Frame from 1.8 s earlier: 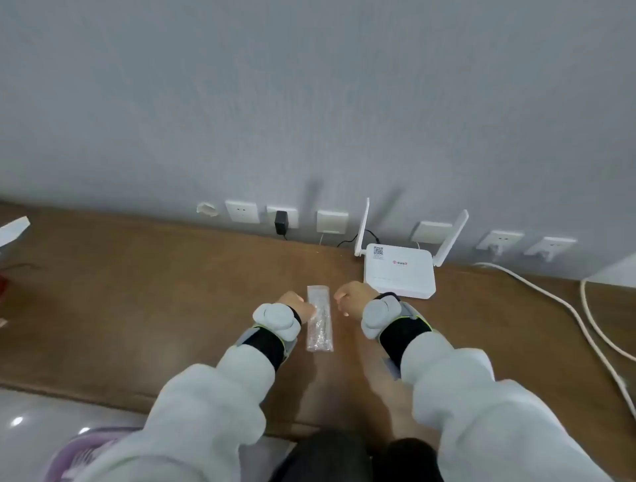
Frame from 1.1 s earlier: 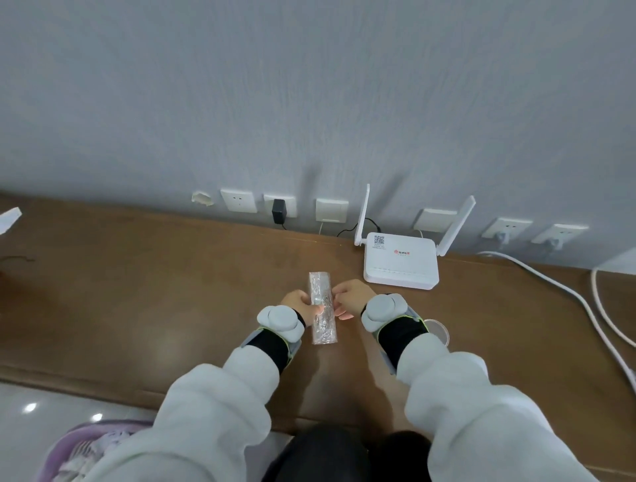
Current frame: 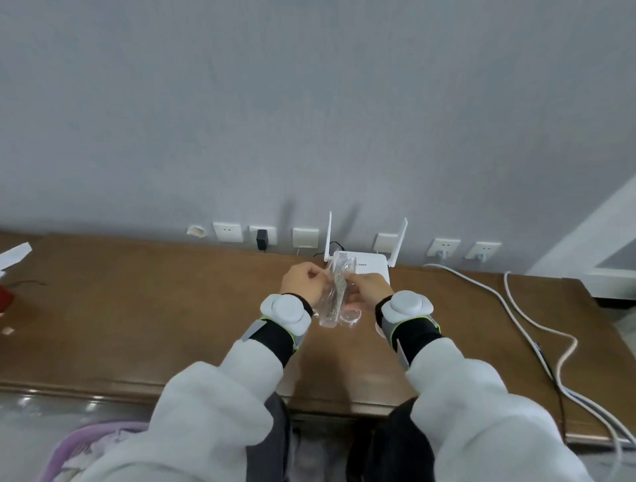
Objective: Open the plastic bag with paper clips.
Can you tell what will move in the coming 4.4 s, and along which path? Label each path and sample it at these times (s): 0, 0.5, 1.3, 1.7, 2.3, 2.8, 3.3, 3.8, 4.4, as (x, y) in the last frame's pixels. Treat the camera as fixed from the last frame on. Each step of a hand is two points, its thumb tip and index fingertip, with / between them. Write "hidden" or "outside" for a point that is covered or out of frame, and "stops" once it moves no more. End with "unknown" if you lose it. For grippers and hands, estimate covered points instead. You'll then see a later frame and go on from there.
clear plastic bag of paper clips: (336, 289) (353, 281) (342, 276) (340, 259) (333, 254) (328, 248) (329, 252) (335, 249) (330, 245)
left hand: (326, 272)/(331, 279) (320, 251)/(330, 263) (327, 243)/(336, 249) (336, 249)/(346, 256) (318, 231)/(331, 232) (317, 240)/(326, 236) (313, 251)/(327, 248) (317, 251)/(333, 245) (313, 246)/(329, 241)
right hand: (344, 277)/(339, 287) (364, 273)/(360, 276) (369, 260)/(359, 268) (359, 258)/(354, 257) (344, 262)/(340, 265) (361, 250)/(350, 248) (373, 243)/(361, 240) (367, 232)/(356, 230) (364, 249)/(355, 255)

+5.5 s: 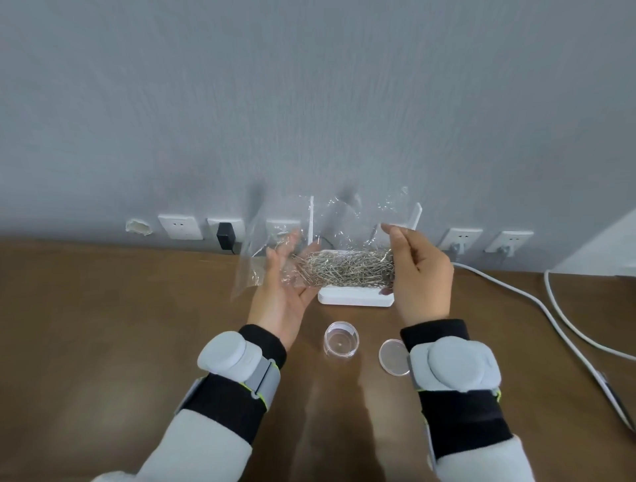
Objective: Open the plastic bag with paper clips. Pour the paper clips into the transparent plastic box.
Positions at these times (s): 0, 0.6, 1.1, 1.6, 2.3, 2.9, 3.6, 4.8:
clear plastic bag of paper clips: (328, 251) (309, 240) (324, 235) (333, 242) (368, 245) (367, 267) (384, 265) (376, 258)
left hand: (273, 245)/(303, 234) (264, 248)/(283, 237) (272, 243)/(297, 227) (279, 242)/(303, 229) (300, 241)/(312, 224) (273, 243)/(277, 230) (297, 254)/(294, 254) (283, 265)/(285, 262)
right hand: (395, 228)/(380, 224) (370, 235)/(364, 231) (384, 230)/(371, 225) (397, 242)/(387, 230) (405, 243)/(398, 237) (406, 263)/(402, 254) (412, 257)/(411, 246) (413, 240)/(406, 242)

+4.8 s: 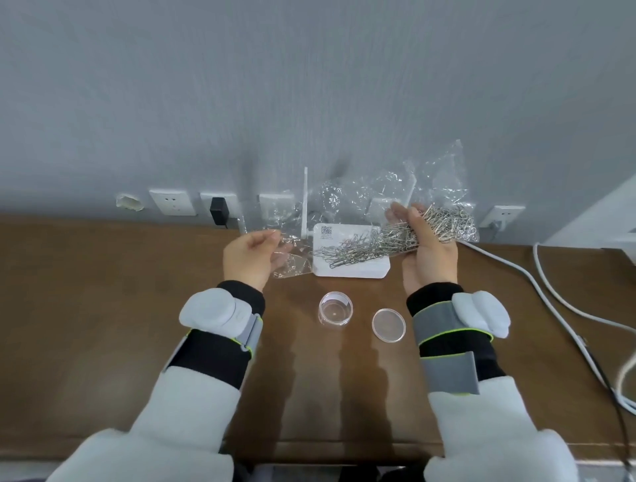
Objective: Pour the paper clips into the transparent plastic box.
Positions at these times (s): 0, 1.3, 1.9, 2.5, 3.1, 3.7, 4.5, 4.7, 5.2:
clear plastic bag of paper clips: (370, 227) (360, 230) (346, 224) (347, 227) (355, 234) (368, 240) (384, 241) (381, 242) (370, 245)
round transparent plastic box: (335, 310) (335, 310) (335, 310) (335, 310) (335, 310) (335, 310) (339, 309) (329, 313) (316, 319)
left hand: (278, 234)/(279, 232) (295, 230)/(298, 229) (298, 222)/(300, 222) (308, 221)/(310, 220) (322, 218)/(324, 216) (312, 245)/(325, 226) (346, 333)/(344, 289) (334, 332)/(336, 297) (279, 253)/(293, 242)
right hand: (406, 207)/(400, 211) (423, 210)/(407, 207) (395, 217)/(383, 203) (387, 221)/(382, 210) (385, 231)/(383, 216) (400, 237)/(403, 230) (417, 243)/(419, 242) (413, 244)/(418, 240) (402, 246)/(409, 241)

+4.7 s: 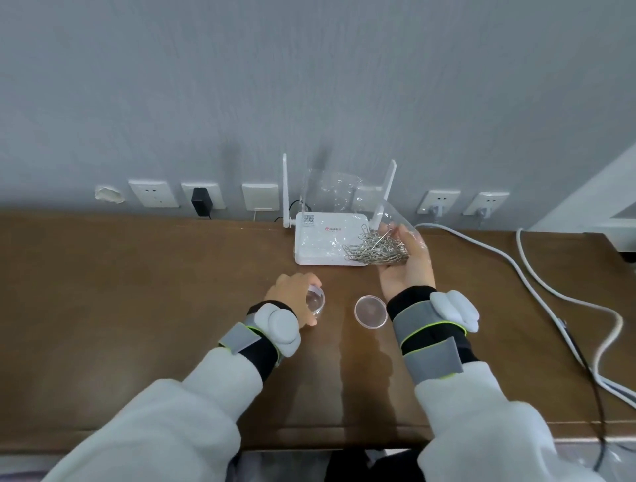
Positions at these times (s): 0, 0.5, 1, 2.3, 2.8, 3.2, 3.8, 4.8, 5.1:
clear plastic bag of paper clips: (361, 227) (349, 230) (345, 242) (341, 259) (338, 259) (337, 258) (338, 257) (343, 240) (344, 239)
round transparent plastic box: (310, 299) (297, 305) (297, 305) (297, 305) (297, 305) (297, 305) (297, 305) (300, 310) (302, 311)
left hand: (316, 319)/(319, 284) (257, 239)/(271, 228) (303, 211)/(325, 236) (303, 250)/(311, 248) (301, 250)/(309, 251) (302, 252)/(306, 255) (304, 251)/(308, 251) (303, 306)/(299, 295) (302, 298)/(299, 295)
right hand: (392, 228)/(397, 224) (381, 230)/(388, 225) (365, 236)/(371, 223) (357, 249)/(367, 236) (355, 247)/(368, 231) (354, 247)/(366, 232) (357, 248)/(367, 238) (372, 236)/(381, 231) (371, 236)/(377, 231)

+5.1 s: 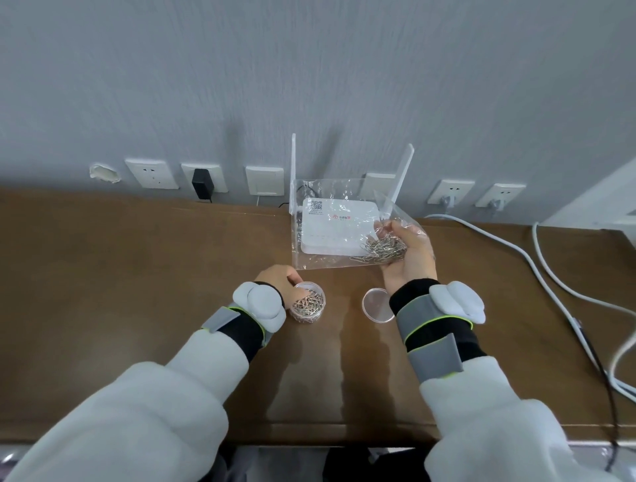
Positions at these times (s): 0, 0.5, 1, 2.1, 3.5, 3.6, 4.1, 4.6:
round transparent plastic box: (307, 302) (307, 301) (310, 316) (317, 305) (314, 302) (314, 301) stops
left hand: (306, 289)/(303, 285) (308, 290)/(301, 286) (295, 309)/(297, 301) (322, 297)/(307, 299) (308, 285)/(302, 287) (309, 289)/(303, 293) (296, 291)/(297, 291) (297, 293)/(298, 295)

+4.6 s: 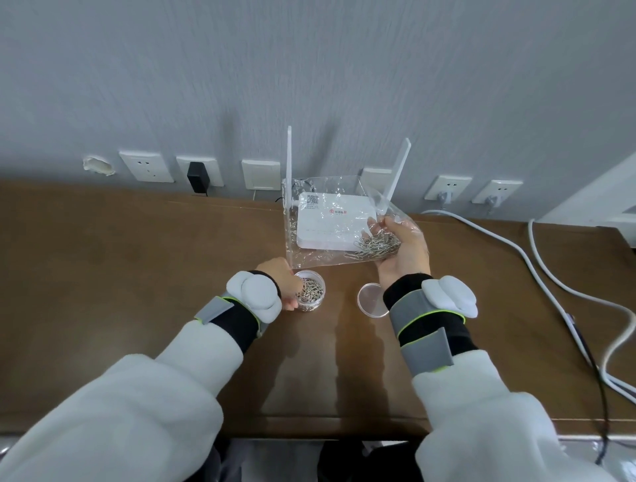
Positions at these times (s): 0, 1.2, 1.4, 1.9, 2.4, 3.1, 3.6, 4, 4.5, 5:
clear plastic bag of paper clips: (348, 225) (349, 247) (348, 246) (348, 242) (349, 241) (351, 237) (352, 232) (355, 231) (358, 228) (361, 228)
left hand: (292, 288)/(294, 290) (321, 252)/(320, 248) (319, 254)/(318, 248) (317, 253)/(316, 246) (321, 255)/(320, 249) (322, 252)/(323, 246) (325, 252)/(323, 254) (305, 276)/(309, 257) (303, 284)/(302, 274) (313, 279)/(306, 272)
right hand: (379, 222)/(386, 213) (370, 235)/(383, 221) (368, 234)/(383, 220) (369, 232)/(383, 216) (371, 230)/(387, 220) (372, 227)/(385, 217) (378, 227)/(390, 222) (381, 227)/(392, 221) (384, 226)/(394, 221) (387, 225)/(397, 217)

